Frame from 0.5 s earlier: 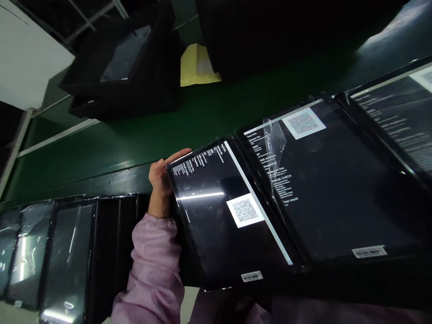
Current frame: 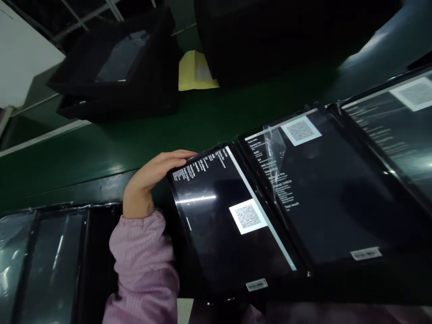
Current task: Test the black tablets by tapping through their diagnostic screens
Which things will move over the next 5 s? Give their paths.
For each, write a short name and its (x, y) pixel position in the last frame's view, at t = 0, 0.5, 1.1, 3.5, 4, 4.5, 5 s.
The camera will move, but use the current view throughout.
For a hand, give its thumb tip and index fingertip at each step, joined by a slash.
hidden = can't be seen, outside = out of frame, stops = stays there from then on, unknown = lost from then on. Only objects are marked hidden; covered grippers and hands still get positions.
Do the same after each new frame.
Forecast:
black tablet with test menu: (231, 221) (226, 217) (224, 218) (229, 217) (231, 229) (229, 234) (230, 236)
left hand: (189, 157)/(201, 154) (183, 168)/(184, 143) (122, 203)/(133, 188) (163, 196)/(159, 190) (168, 183)/(168, 164) (179, 186)/(172, 164) (170, 191)/(173, 171)

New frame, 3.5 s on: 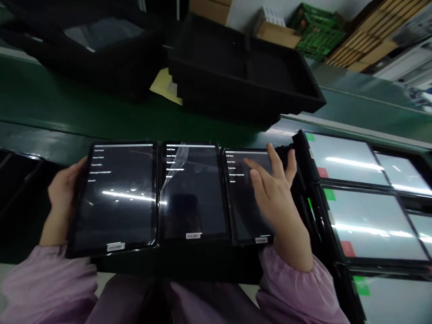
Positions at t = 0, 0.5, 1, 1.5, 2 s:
black tablet with test menu: (118, 197) (107, 201) (108, 208) (100, 204) (109, 206)
left hand: (77, 169)/(74, 161) (83, 157)/(96, 143) (94, 163)/(101, 145) (79, 163)/(95, 149) (92, 177)/(99, 150)
right hand: (249, 172)/(240, 162) (199, 174)/(197, 161) (209, 180)/(203, 162) (199, 187)/(194, 174) (214, 188)/(206, 174)

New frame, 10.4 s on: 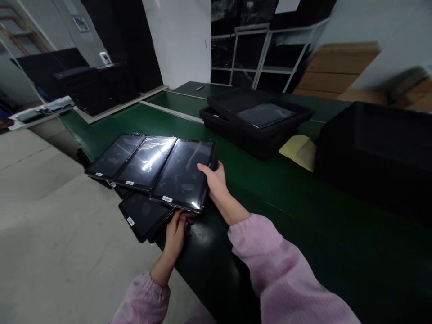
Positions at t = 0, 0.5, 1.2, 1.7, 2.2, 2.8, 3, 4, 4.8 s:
black tablet with pink wallpaper: (116, 157) (190, 185) (289, 224) (274, 214) (276, 215) (276, 214) (276, 214) (279, 215) (288, 215)
black tablet with wrinkled film: (146, 163) (213, 194) (413, 286) (421, 271) stops
black tablet with mountain wallpaper: (184, 173) (280, 232) outside outside outside outside outside outside outside
left hand: (185, 213)/(188, 209) (181, 206)/(184, 201) (314, 208)/(309, 186) (304, 192)/(300, 184) (310, 195)/(305, 186) (322, 199)/(313, 193) (319, 199)/(314, 196) (254, 203)/(244, 189) (262, 177)/(262, 179)

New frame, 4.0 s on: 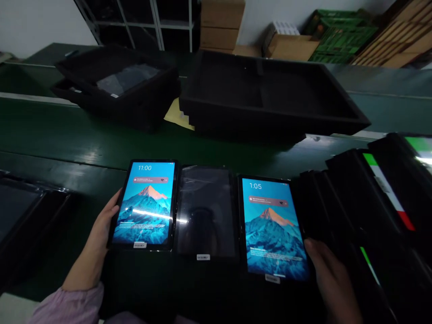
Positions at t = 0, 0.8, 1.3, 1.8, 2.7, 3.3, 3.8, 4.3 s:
black tablet with pink wallpaper: (145, 203) (151, 201) (153, 198) (151, 200) (150, 196) (147, 198) stops
black tablet with mountain wallpaper: (272, 227) (275, 218) stops
left hand: (123, 203)/(125, 187) (129, 171)/(138, 169) (137, 176)/(140, 166) (133, 193)/(129, 176) (126, 187)/(130, 180) (128, 180)/(133, 174) stops
right hand: (303, 237)/(296, 239) (258, 220)/(254, 203) (308, 216)/(313, 206) (303, 226)/(318, 216) (243, 219)/(240, 205) (215, 178)/(224, 172) (217, 187)/(223, 182) (218, 186)/(238, 163)

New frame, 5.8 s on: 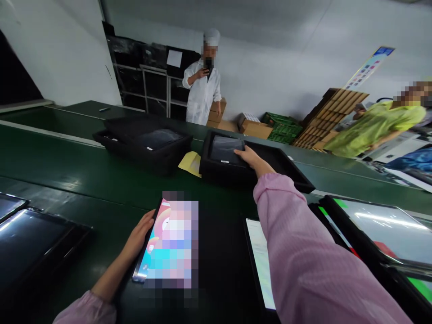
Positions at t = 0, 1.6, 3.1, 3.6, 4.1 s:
black tablet with pink wallpaper: (167, 241) (179, 243) (187, 247) stops
black tablet with mountain wallpaper: (262, 263) (252, 241) (253, 246) stops
left hand: (154, 217)/(159, 210) (163, 225)/(163, 210) (181, 263)/(157, 220) (177, 254)/(158, 217) (184, 255)/(162, 216)
right hand: (231, 141)/(234, 140) (268, 217)/(274, 211) (306, 262)/(314, 249) (308, 265)/(313, 253) (304, 263)/(311, 250)

